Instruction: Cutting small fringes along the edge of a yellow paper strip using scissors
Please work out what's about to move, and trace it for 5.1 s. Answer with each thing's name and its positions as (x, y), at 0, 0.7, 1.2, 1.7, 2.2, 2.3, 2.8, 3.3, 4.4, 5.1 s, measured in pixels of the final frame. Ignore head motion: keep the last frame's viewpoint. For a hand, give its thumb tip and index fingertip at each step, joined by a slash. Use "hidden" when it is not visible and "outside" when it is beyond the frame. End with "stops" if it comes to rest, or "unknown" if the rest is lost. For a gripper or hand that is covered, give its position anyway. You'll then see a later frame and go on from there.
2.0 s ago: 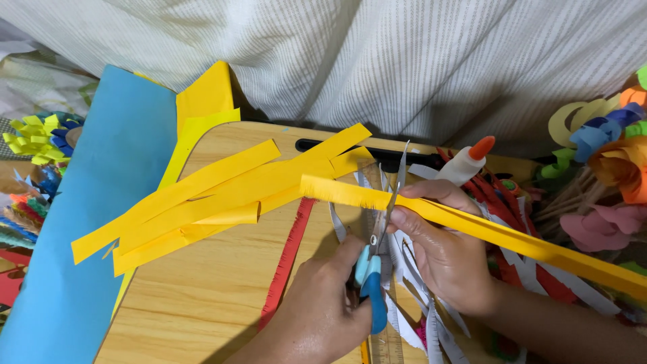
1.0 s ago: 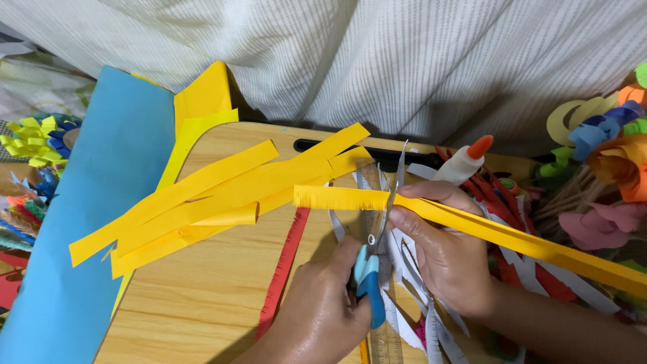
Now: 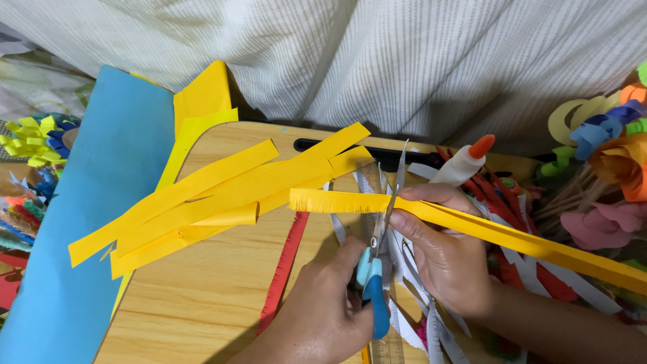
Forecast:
left hand: (374, 298)/(373, 275) (373, 300)/(373, 272) (368, 296)/(371, 271) (369, 295)/(371, 269) (370, 295)/(369, 268) (373, 296)/(377, 258) (371, 307)/(374, 259) (372, 308)/(372, 266) (373, 305)/(375, 275) (368, 302)/(366, 271)

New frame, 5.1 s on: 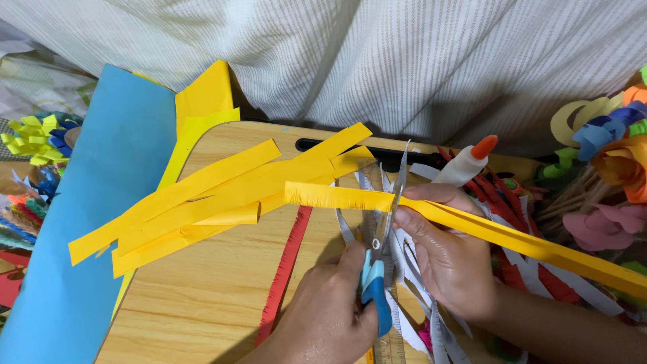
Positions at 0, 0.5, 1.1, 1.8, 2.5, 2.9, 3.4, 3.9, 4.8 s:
blue-handled scissors: (376, 246) (376, 246) (376, 247) (375, 246) (377, 245) (376, 245) (376, 244) (375, 246) (264, 184)
long folded yellow paper strip with fringe: (466, 223) (466, 223) (464, 221) (463, 221) (464, 218) (461, 217) (461, 215) (462, 217) (438, 217)
left hand: (369, 302)/(368, 272) (373, 302)/(373, 273) (377, 301)/(375, 274) (371, 301)/(370, 269) (372, 300)/(373, 272) (374, 299)/(377, 264) (371, 298)/(376, 263) (376, 300)/(382, 269) (318, 212)/(299, 192)
right hand: (403, 218)/(412, 196) (401, 217)/(411, 195) (401, 218)/(407, 196) (400, 219)/(409, 195) (401, 216)/(411, 193) (401, 217)/(411, 193) (399, 214)/(410, 192) (401, 215)/(409, 193) (395, 218)/(396, 202)

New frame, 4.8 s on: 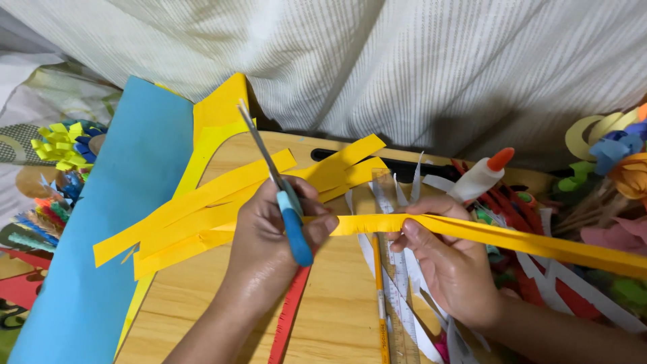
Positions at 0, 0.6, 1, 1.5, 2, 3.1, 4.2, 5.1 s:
blue-handled scissors: (283, 192) (289, 192) (291, 193) (348, 231) (356, 245) (386, 255) (385, 255) (388, 260)
long folded yellow paper strip with fringe: (455, 229) (451, 247) (451, 246) (501, 204) (513, 209) (479, 252) (477, 254) (481, 249)
left hand: (335, 221)/(316, 201) (344, 231)/(321, 203) (340, 225)/(318, 201) (356, 283)/(337, 268) (340, 301)/(343, 284) (374, 313)/(373, 279) (376, 309)/(377, 268) (377, 320)/(374, 288)
right hand: (410, 228)/(411, 213) (396, 246)/(401, 231) (399, 242)/(401, 222) (450, 187)/(460, 174) (452, 185)/(462, 172) (412, 234)/(417, 219) (406, 238)/(412, 223) (416, 229)/(416, 211)

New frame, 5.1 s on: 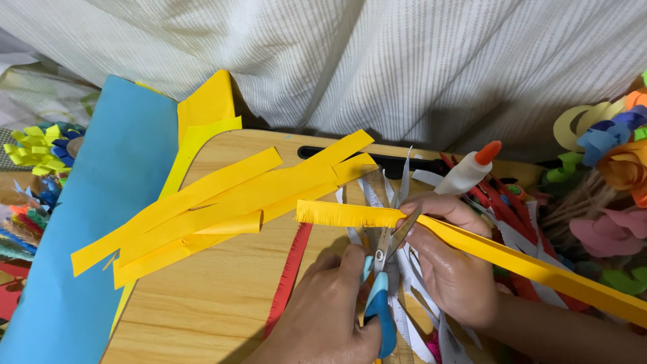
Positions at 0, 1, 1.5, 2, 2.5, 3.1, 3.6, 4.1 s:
blue-handled scissors: (379, 258) (377, 253) (376, 254) (374, 253) stops
left hand: (369, 319)/(365, 287) (368, 310)/(365, 271) (367, 308)/(369, 267) (366, 310)/(359, 278) (364, 303)/(360, 268) (366, 305)/(363, 266) (363, 307)/(363, 260) (363, 307)/(360, 270)
right hand: (406, 226)/(406, 207) (398, 236)/(403, 218) (397, 237)/(402, 220) (413, 218)/(415, 203) (405, 227)/(408, 212) (397, 231)/(404, 219) (393, 236)/(402, 218) (388, 240)/(396, 219)

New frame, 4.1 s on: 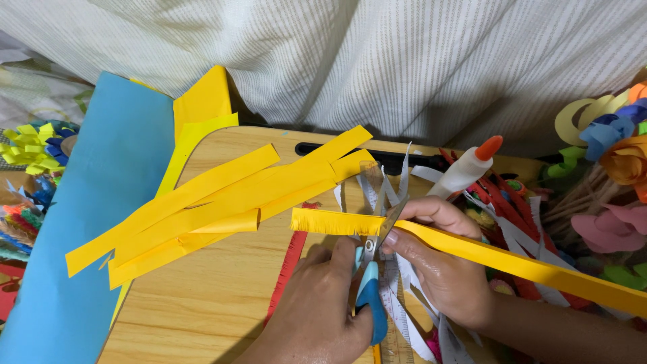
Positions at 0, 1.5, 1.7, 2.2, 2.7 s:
left hand: (362, 305)/(359, 268) (365, 302)/(363, 242) (363, 301)/(362, 253) (362, 303)/(360, 262) (365, 300)/(363, 256)
right hand: (387, 237)/(395, 216) (394, 232)/(407, 213) (394, 232)/(406, 213) (388, 235)/(401, 217) (390, 233)/(401, 216)

